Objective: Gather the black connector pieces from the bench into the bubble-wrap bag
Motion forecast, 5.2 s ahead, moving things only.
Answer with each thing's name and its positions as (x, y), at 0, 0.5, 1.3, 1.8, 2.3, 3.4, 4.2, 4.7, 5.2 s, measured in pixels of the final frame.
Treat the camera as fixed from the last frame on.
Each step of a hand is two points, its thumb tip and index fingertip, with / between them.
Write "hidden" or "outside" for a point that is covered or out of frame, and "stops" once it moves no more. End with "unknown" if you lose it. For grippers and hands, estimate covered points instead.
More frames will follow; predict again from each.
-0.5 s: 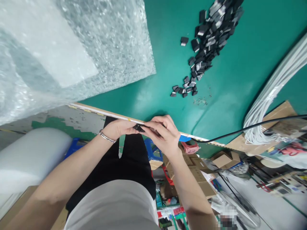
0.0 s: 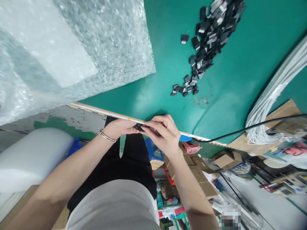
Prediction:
bubble-wrap bag: (50, 38) (50, 38) (25, 64) hidden hidden outside stops
right hand: (145, 127)/(143, 125) (150, 136)/(149, 131) (141, 88)/(142, 93) unknown

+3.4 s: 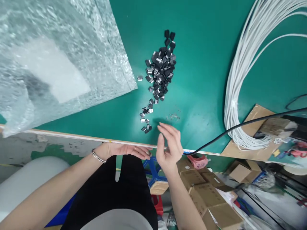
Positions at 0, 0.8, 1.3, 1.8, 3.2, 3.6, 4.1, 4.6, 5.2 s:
left hand: (142, 136)/(150, 151) (142, 136)/(146, 148) (142, 136)/(146, 146) (141, 134)/(143, 144) (139, 141)/(149, 148) (138, 135)/(148, 135) (137, 142)/(147, 150) (139, 138)/(149, 148) (138, 138)/(148, 149)
right hand: (161, 137)/(157, 128) (148, 137)/(141, 127) (148, 141)/(139, 130) (144, 145)/(135, 137) (152, 123)/(146, 114) (135, 130)/(132, 125) (156, 115)/(153, 107) (157, 126)/(152, 120) (150, 129)/(143, 122)

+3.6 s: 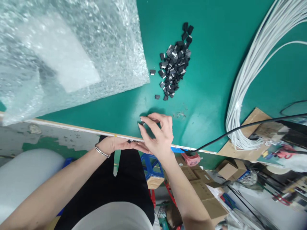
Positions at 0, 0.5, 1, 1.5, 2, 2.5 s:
left hand: (142, 131)/(152, 132) (142, 138)/(150, 146) (144, 134)/(153, 144) (142, 134)/(152, 145) (142, 134)/(152, 138) (141, 138)/(151, 140)
right hand: (143, 126)/(140, 120) (165, 112)/(164, 103) (166, 123)/(162, 116) (158, 125)/(152, 118) (150, 127)/(147, 118) (147, 134)/(146, 128)

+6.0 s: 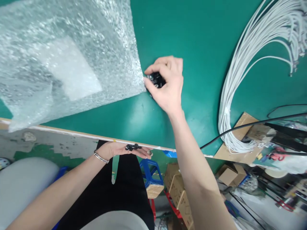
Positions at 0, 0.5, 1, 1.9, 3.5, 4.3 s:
pile of black connectors: (157, 79) (154, 109) (156, 110) stops
left hand: (140, 145)/(148, 153) (140, 142)/(149, 150) (142, 141)/(152, 145) (141, 140)/(145, 138) (137, 143)/(143, 139) (139, 141)/(145, 140)
right hand: (142, 77)/(146, 75) (149, 119)/(147, 114) (147, 135)/(144, 129) (144, 139)/(140, 131) (145, 145)/(142, 140) (146, 136)/(147, 129)

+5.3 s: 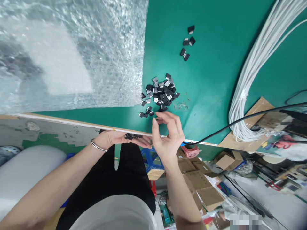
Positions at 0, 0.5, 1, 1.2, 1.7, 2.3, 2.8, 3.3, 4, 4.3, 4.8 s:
bubble-wrap bag: (49, 56) (49, 56) (49, 56) (49, 56) (49, 56) (49, 56) (49, 56) (49, 56) (52, 62) (22, 70) hidden
handful of black connectors: (131, 136) (132, 136) (131, 137) (131, 137) (131, 136) (131, 136) (132, 136) (133, 137) (145, 168) hidden hidden
left hand: (141, 134)/(152, 129) (139, 129)/(146, 126) unknown
right hand: (156, 122)/(154, 115) (148, 121)/(146, 115) (155, 127)/(155, 120) (166, 115)/(166, 107) (153, 115)/(156, 109) (155, 121)/(157, 114) (143, 137)/(142, 132) (150, 138)/(146, 137) (139, 49)/(142, 42) unknown

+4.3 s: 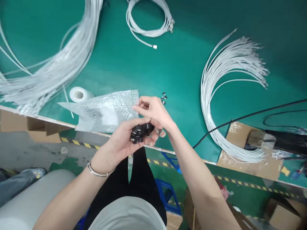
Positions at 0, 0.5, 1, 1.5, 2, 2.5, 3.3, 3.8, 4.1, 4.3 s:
bubble-wrap bag: (106, 113) (93, 114) (94, 94) (116, 98) stops
handful of black connectors: (141, 132) (81, 130) hidden hidden hidden hidden hidden hidden hidden hidden
small bunch of black connectors: hidden hidden hidden hidden hidden hidden (145, 132) (143, 133) (139, 144) (140, 147)
left hand: (151, 121)/(159, 128) (84, 118)/(92, 111) (104, 98)/(108, 94) (141, 142)/(146, 141) (137, 147)/(139, 149) (140, 139)/(145, 146) (144, 141)/(151, 142) (143, 143)/(150, 143) unknown
right hand: (133, 108)/(138, 111) (110, 112)/(110, 116) (122, 82)/(119, 86) (150, 125)/(146, 121) (136, 121)/(132, 114) (141, 130)/(138, 124) (148, 140)/(146, 135) (141, 137)/(143, 132) (139, 148)/(138, 145) (144, 143)/(142, 140)

